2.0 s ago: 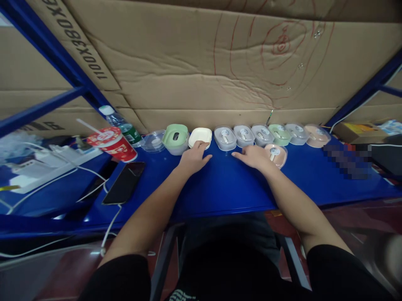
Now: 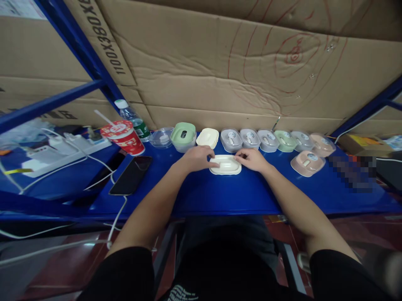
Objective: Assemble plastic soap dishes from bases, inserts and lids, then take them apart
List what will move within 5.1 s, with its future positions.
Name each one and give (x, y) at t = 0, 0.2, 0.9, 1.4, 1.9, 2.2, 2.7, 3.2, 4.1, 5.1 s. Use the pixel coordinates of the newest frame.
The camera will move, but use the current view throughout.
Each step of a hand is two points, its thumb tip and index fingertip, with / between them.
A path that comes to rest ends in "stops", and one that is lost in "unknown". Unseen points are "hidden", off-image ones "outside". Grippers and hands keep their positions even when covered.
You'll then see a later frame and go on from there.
green soap dish insert: (183, 134) (185, 130) (191, 121) (226, 149) (228, 157) (225, 165) (224, 164) (224, 164) (224, 164) (237, 166)
clear soap dish lid: (162, 137) (162, 137) (162, 137) (162, 137) (162, 137) (162, 137) (164, 136) (165, 133) (226, 156) (238, 162)
left hand: (216, 165)/(212, 159) (197, 144)/(195, 139) (184, 135)/(181, 126) (214, 144)/(213, 136) (215, 150)/(214, 146) (215, 157)/(211, 158) (175, 138)/(169, 137) (167, 134)/(161, 130) (214, 146)/(214, 151) (227, 160)/(218, 172)
right hand: (234, 157)/(235, 159) (237, 154)/(238, 156) (237, 156)/(236, 154) (238, 151)/(244, 154) (240, 149)/(250, 158) (234, 156)/(245, 163) (232, 158)/(245, 163) (233, 157)/(244, 163) (236, 152)/(245, 164) (243, 152)/(256, 160)

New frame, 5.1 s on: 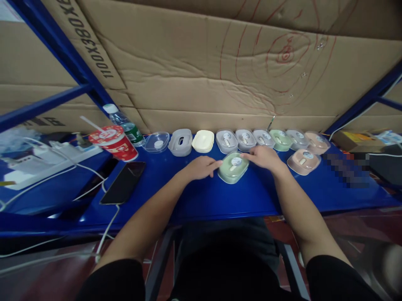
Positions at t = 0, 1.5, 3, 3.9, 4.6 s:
green soap dish insert: (233, 168) (280, 163) stops
clear soap dish lid: (234, 165) (281, 159) stops
cream soap dish base: (203, 140) (204, 143) (224, 158) (221, 175) (221, 175)
left hand: (223, 162)/(214, 175) (205, 153)/(205, 151) (215, 150)/(213, 152) (190, 147)/(185, 142) (183, 140)/(183, 135)
right hand: (239, 154)/(252, 161) (233, 152)/(237, 156) (230, 157)/(237, 156) (226, 164)/(224, 161) (225, 159)/(227, 157)

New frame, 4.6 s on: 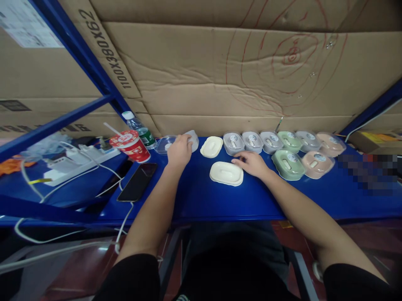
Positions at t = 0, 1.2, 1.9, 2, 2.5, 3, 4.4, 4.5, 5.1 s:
grey soap dish insert: (190, 141) (227, 171) (225, 172) (225, 172) (225, 172) (225, 172) (230, 170) stops
clear soap dish lid: (165, 145) (165, 145) (168, 143) (168, 143) (174, 134) (227, 154) (230, 165) stops
left hand: (190, 143)/(191, 138) (219, 160)/(217, 161) (173, 146)/(171, 144) (173, 152)/(171, 150) (174, 139)/(168, 136) (215, 147)/(216, 151) (221, 160)/(220, 163) (221, 160)/(219, 164) (220, 161)/(218, 166)
right hand: (232, 161)/(233, 159) (236, 166)/(247, 176) (232, 167)/(244, 174) (232, 167)/(245, 174) (232, 165)/(243, 170) (238, 153)/(245, 159) (238, 160)/(237, 161) stops

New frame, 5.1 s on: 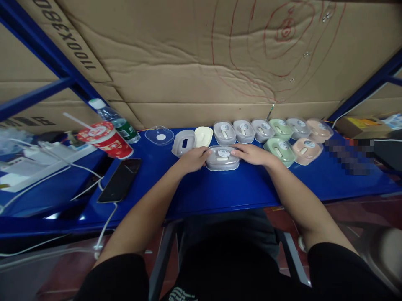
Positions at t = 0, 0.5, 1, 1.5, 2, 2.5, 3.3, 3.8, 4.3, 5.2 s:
grey soap dish insert: (222, 159) (237, 165) (263, 152) stops
clear soap dish lid: (222, 155) (237, 160) (264, 148) stops
cream soap dish base: (202, 137) (202, 137) (202, 137) (202, 138) (203, 140) (216, 166) (209, 167) (209, 167) hidden hidden
grey soap dish insert: (183, 143) (183, 143) (183, 143) (183, 143) (183, 143) (185, 140) (210, 147) (209, 160) stops
clear soap dish lid: (160, 135) (160, 135) (160, 135) (160, 135) (160, 135) (160, 135) (160, 135) (160, 135) (160, 135) (213, 135)
left hand: (211, 152)/(209, 158) (223, 168)/(222, 169) (215, 159)/(215, 149) (204, 154)/(200, 150) (194, 137)/(194, 141) (197, 149)/(191, 147) (204, 144)/(202, 138) (206, 154)/(203, 153) (194, 139)/(190, 141) (195, 131)/(193, 122)
right hand: (231, 152)/(228, 150) (223, 168)/(218, 162) (221, 166)/(215, 169) (226, 144)/(230, 151) (223, 152)/(225, 138) (225, 159)/(227, 158) (222, 150)/(227, 145) (218, 160)/(232, 168) (218, 159)/(231, 166) (229, 141)/(228, 143)

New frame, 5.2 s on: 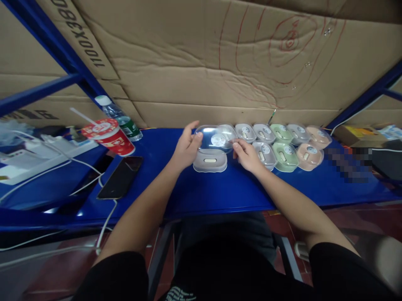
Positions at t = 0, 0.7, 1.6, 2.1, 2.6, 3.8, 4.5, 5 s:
grey soap dish insert: (210, 161) (210, 161) (218, 160) (218, 161) (219, 163) (242, 152) (250, 160) (250, 160)
clear soap dish lid: (216, 137) (211, 157) (218, 155) (219, 156) (221, 159) (243, 148) (250, 154) (250, 154)
left hand: (199, 132)/(196, 123) (201, 149)/(196, 156) (209, 150)/(206, 153) (210, 152)/(203, 157) (212, 153)/(204, 167) (215, 153)/(214, 151) (212, 131)/(208, 127) (229, 141)/(222, 128)
right hand: (231, 143)/(230, 146) (220, 153)/(229, 165) (230, 151)/(227, 146) (230, 150)/(228, 144) (222, 161)/(219, 148) (224, 162)/(221, 156) (226, 160)/(225, 150) (227, 163)/(229, 156)

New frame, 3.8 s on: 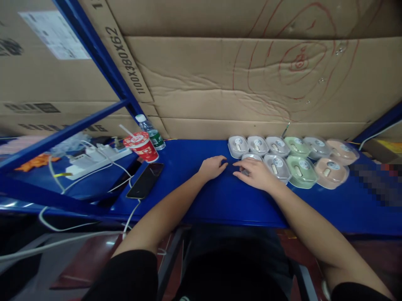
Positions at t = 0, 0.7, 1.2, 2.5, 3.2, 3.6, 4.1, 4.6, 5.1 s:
grey soap dish insert: (251, 164) (260, 171) stops
clear soap dish lid: (251, 160) (260, 166) stops
grey soap dish insert: (238, 147) (238, 147) (239, 145) (225, 159) (222, 160) (223, 159) (221, 162) (222, 159) (223, 156)
clear soap dish lid: (238, 144) (238, 144) (240, 142) (225, 154) (200, 135) (176, 146) (173, 144) stops
left hand: (226, 163)/(226, 161) (224, 142)/(221, 138) (240, 152)/(234, 139) (225, 161)/(222, 148) (188, 136)/(190, 135) (178, 142)/(172, 139) (185, 148)/(184, 148) (216, 154)/(214, 145) (221, 171)/(218, 142)
right hand: (234, 172)/(231, 166) (236, 171)/(236, 160) (237, 174)/(239, 166) (225, 170)/(224, 155) (222, 172)/(225, 150) (223, 175)/(221, 164) (225, 174)/(221, 168) (224, 169)/(224, 165) (226, 165)/(228, 163)

